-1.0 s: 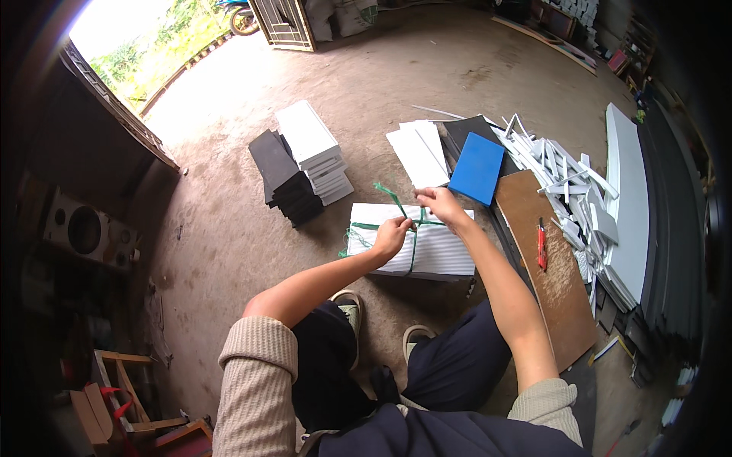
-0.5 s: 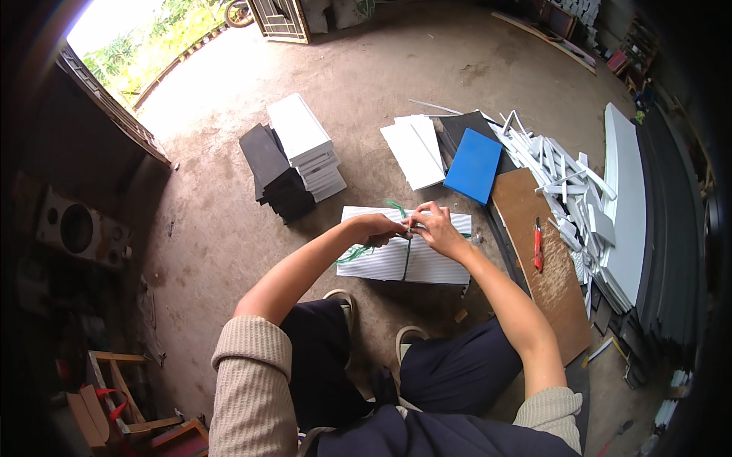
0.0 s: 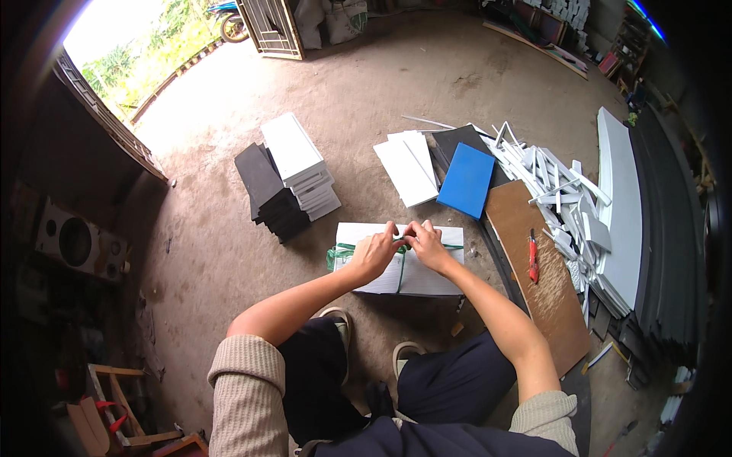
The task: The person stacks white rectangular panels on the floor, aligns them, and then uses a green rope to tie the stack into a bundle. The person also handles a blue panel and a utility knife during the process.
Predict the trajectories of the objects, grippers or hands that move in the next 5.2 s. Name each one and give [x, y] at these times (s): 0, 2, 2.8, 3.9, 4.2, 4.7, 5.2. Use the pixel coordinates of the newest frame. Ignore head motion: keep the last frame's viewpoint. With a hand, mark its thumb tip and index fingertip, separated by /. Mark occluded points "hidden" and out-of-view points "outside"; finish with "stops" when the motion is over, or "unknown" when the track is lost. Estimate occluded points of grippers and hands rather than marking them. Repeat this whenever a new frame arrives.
left hand: [403, 242]/[391, 242] [388, 218]/[383, 211] [393, 225]/[382, 225] [393, 225]/[391, 237] [402, 255]/[401, 250] [396, 241]/[401, 246] [397, 249]/[398, 252]
right hand: [405, 240]/[405, 235] [408, 275]/[413, 278] [402, 242]/[400, 253] [412, 257]/[408, 270] [405, 232]/[399, 242] [407, 253]/[400, 238] [412, 251]/[409, 246]

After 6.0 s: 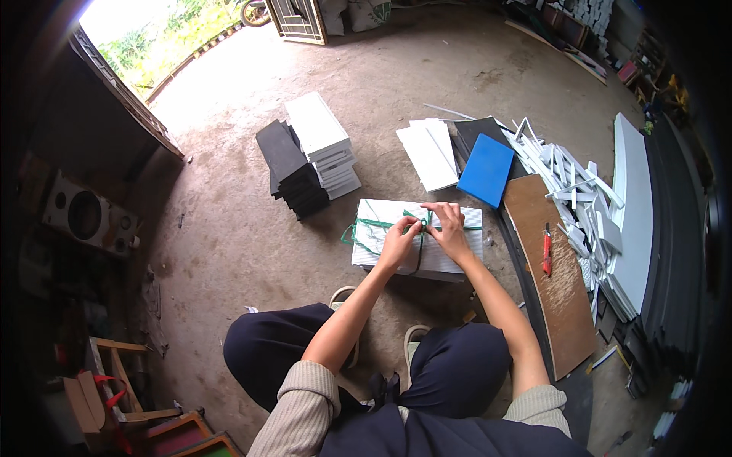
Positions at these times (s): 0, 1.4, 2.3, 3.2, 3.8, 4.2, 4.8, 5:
green rope: [422, 226] [420, 224] [420, 241] [431, 228] stops
red utility knife: [547, 250] [547, 250] [547, 250] [547, 250] [548, 242] [547, 254] [522, 214] [491, 216]
left hand: [420, 224]/[421, 225] [411, 210]/[399, 208] [408, 197]/[409, 187] [533, 209]/[530, 204] [534, 249]/[533, 245] [534, 260]/[534, 256] [501, 215]/[501, 214] [428, 217]/[424, 215]
right hand: [428, 226]/[425, 209] [449, 210]/[437, 218] [440, 248]/[441, 268] [590, 282]/[583, 287] [540, 259]/[549, 254] [535, 263]/[541, 258] [507, 219]/[510, 208] [470, 209]/[485, 211]

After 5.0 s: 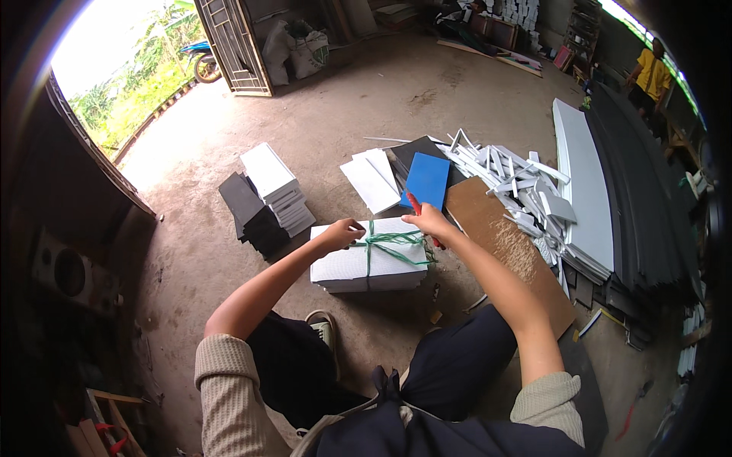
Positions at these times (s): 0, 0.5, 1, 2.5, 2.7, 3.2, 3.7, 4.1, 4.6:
red utility knife: [421, 217] [380, 239] [390, 260] [383, 270] [397, 256] [494, 218] [508, 260] [507, 249] [509, 257]
green rope offcut: hidden hidden hidden hidden [367, 262] [438, 213] [477, 230] [483, 233] [550, 187]
left hand: [368, 231]/[366, 231] [367, 241]/[372, 251] [375, 236]/[378, 249] [348, 243]/[354, 249] [350, 227]/[359, 233] [454, 169]/[458, 172] [482, 193]/[486, 196] [488, 203]/[491, 205] [532, 163]/[533, 163]
right hand: [404, 216]/[419, 216] [382, 256]/[392, 244] [373, 266]/[382, 269] [373, 265]/[382, 271] [387, 251]/[395, 255] [491, 217]/[492, 213] [506, 267]/[512, 262] [502, 245]/[518, 232] [556, 172]/[554, 166]

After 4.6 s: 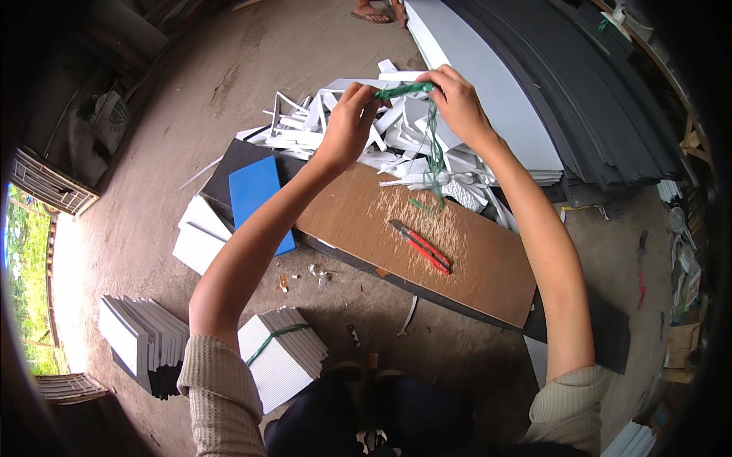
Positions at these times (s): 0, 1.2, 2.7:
stack of white ribbed panels: [269, 358] [269, 358] [273, 324]
green rope: [272, 336] [272, 336] [335, 321]
green rope offcut: [430, 120] [386, 138] [386, 138]
left hand: [377, 108]/[379, 105] [215, 357]/[204, 345] [239, 325]/[229, 325]
right hand: [429, 94]/[420, 86] [228, 332]/[217, 322] [254, 319]/[260, 318]

